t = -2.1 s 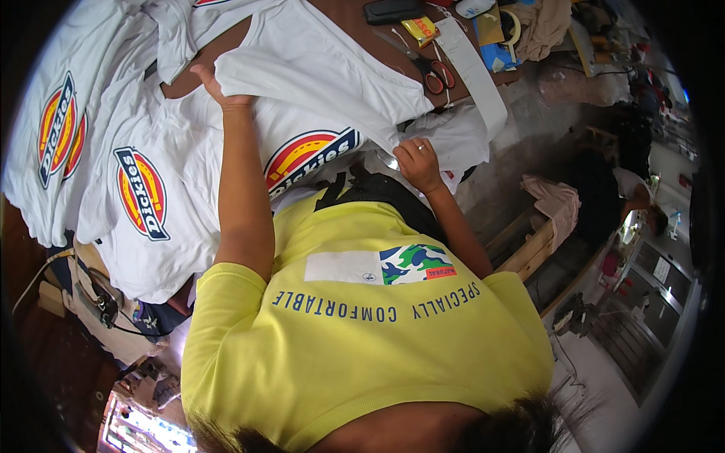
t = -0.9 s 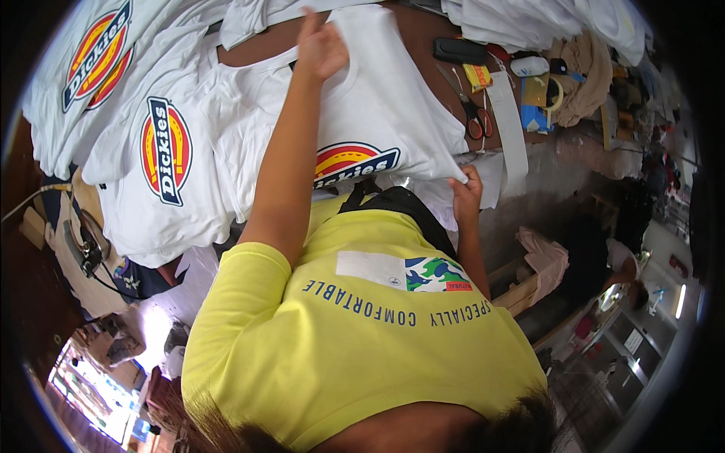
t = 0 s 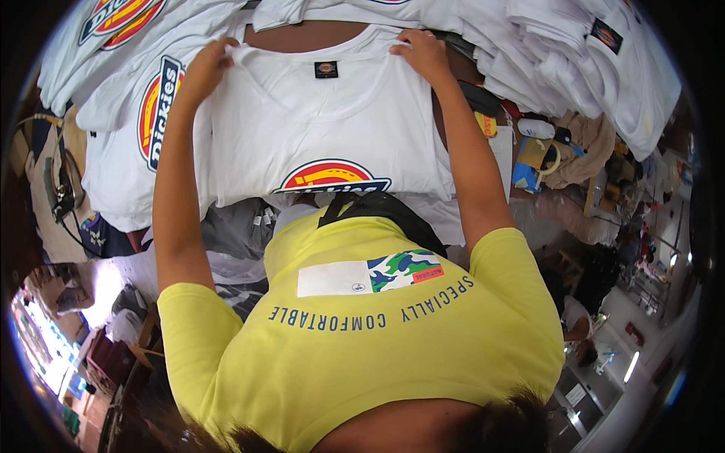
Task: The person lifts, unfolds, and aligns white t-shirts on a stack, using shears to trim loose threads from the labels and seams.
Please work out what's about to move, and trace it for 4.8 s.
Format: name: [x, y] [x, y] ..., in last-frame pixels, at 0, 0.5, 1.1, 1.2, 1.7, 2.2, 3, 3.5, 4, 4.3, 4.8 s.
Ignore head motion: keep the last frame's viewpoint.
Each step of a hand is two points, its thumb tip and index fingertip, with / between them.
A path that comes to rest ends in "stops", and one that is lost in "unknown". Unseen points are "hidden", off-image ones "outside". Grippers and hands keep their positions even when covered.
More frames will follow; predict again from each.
white Dickies tank top: [326, 130] [322, 127] [319, 129] [320, 129] [319, 148] [325, 155] [295, 148] [290, 164] [325, 163] [328, 162] [337, 159]
left hand: [230, 59]/[235, 44] [226, 49]/[223, 46] [229, 46]/[229, 52] [228, 45]/[226, 55] [231, 160]/[237, 153] [236, 167]/[236, 158] [227, 204]/[219, 198] [263, 222]/[255, 216] [315, 240]/[313, 226] [321, 240]/[318, 224] [320, 237]/[318, 222]
right hand: [390, 50]/[400, 39] [391, 43]/[402, 35] [398, 43]/[408, 35] [397, 43]/[407, 35] [423, 133]/[421, 125] [416, 143]/[416, 134] [241, 65]/[230, 60] [305, 62]/[297, 60] [359, 93]/[362, 82] [355, 89]/[360, 72] [373, 73]/[370, 66]

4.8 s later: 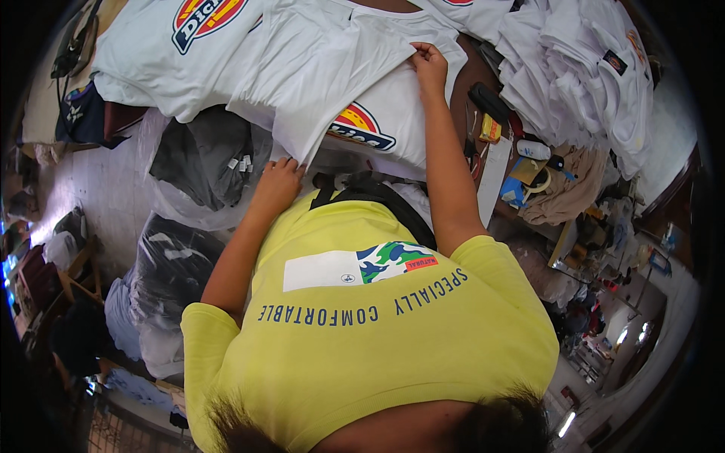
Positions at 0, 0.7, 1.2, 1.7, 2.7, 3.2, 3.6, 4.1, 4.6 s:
white Dickies tank top: [349, 111] [343, 105] [333, 98] [324, 97] [353, 90] [348, 96] [347, 120] [354, 106] [348, 103]
left hand: [299, 186]/[303, 168] [243, 110]/[230, 84] [241, 78]/[234, 66] [236, 86]/[233, 73] [266, 81]/[258, 78] [234, 91]/[220, 93] [219, 118]/[211, 119] [295, 27]/[285, 31] outside
right hand: [411, 52]/[410, 45] [475, 35]/[468, 28] [358, 43]/[357, 21] [306, 94]/[300, 74] [457, 126]/[464, 125] [413, 182]/[434, 182] [426, 205]/[432, 199] [467, 102]/[460, 102] [457, 76]/[439, 75]

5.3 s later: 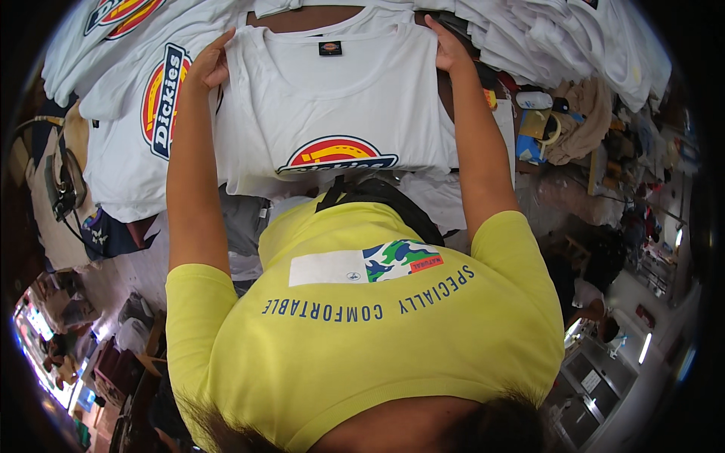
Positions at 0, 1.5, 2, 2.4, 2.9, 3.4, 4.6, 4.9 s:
white Dickies tank top: [334, 119] [347, 126] [333, 132] [336, 125] [332, 119] [329, 118] [331, 112] [343, 109]
left hand: [230, 30]/[244, 37] [246, 183]/[237, 174] [217, 183]/[212, 182] [293, 126]/[282, 99] [257, 47]/[248, 41] [253, 32]/[242, 32] [402, 160]/[419, 128] [341, 70]/[344, 59]
right hand: [426, 17]/[407, 27] [467, 166]/[465, 159] [447, 170]/[451, 168] [382, 150]/[386, 123] [395, 71]/[404, 45] [406, 44]/[413, 30] [398, 15]/[406, 13] [401, 17]/[408, 10]

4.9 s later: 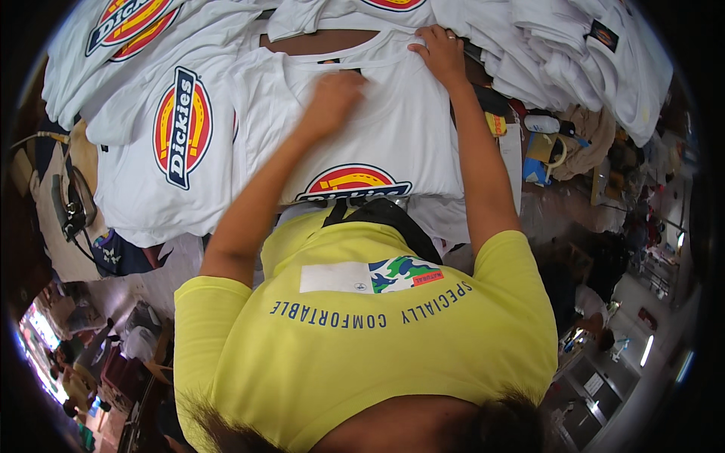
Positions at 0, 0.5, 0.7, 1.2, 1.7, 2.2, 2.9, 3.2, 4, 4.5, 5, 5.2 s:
white Dickies tank top: [357, 136] [343, 138] [348, 141] [352, 148] [354, 153] [354, 163] [360, 157] [357, 151] [351, 149] [348, 146] [350, 143] [352, 139]
left hand: [358, 101]/[360, 90] [272, 49]/[259, 43] [270, 52]/[256, 40] [240, 221]/[231, 211] [238, 215]/[233, 203] [228, 226]/[225, 231] [326, 182]/[327, 162] [324, 161]/[318, 132] [273, 63]/[262, 57] [275, 63]/[265, 54] [271, 57]/[260, 50] [273, 53]/[261, 49]
right hand: [415, 42]/[421, 34] [412, 79]/[420, 56] [417, 82]/[424, 59] [455, 204]/[462, 192] [474, 190]/[473, 184] [475, 191]/[477, 184] [407, 175]/[404, 157] [383, 159]/[383, 132] [409, 87]/[411, 65] [414, 64]/[417, 49] [417, 56]/[422, 45] [421, 52]/[426, 45]

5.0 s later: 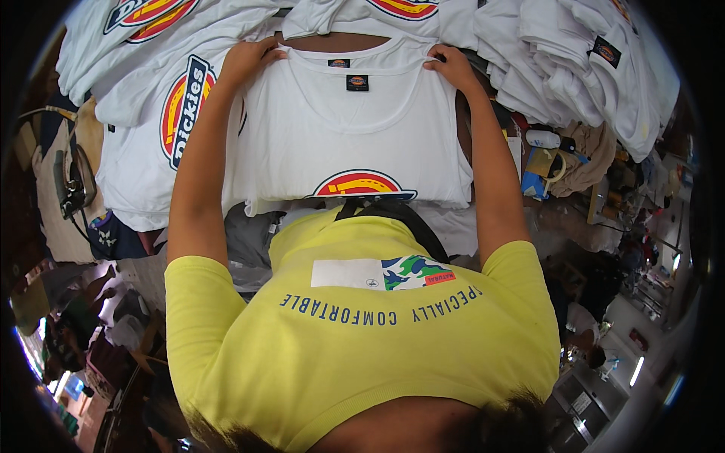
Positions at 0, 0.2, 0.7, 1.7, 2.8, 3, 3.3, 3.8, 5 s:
white Dickies tank top: [353, 145] [356, 141] [358, 139] [358, 142] [354, 140] [356, 140] [365, 150] [389, 184] hidden
left hand: [284, 53]/[273, 46] [286, 49]/[274, 45] [273, 38]/[262, 44] [258, 76]/[259, 84] [212, 55]/[258, 58] [215, 53]/[261, 56] [272, 98]/[303, 80] [401, 259]/[398, 173] unknown
right hand: [425, 65]/[431, 54] [429, 61]/[435, 54] [435, 52]/[438, 46] [450, 75]/[449, 79] [475, 46]/[431, 56] [485, 50]/[439, 56] [455, 96]/[426, 81] unknown

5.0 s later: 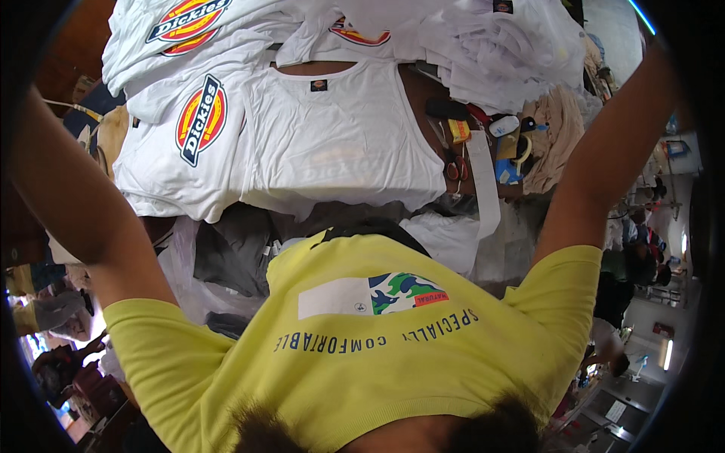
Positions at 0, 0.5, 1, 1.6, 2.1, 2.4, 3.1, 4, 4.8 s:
white Dickies tank top: hidden [347, 141] [351, 148] [341, 148] [342, 141] [341, 135] [339, 138] [342, 138] [345, 165]

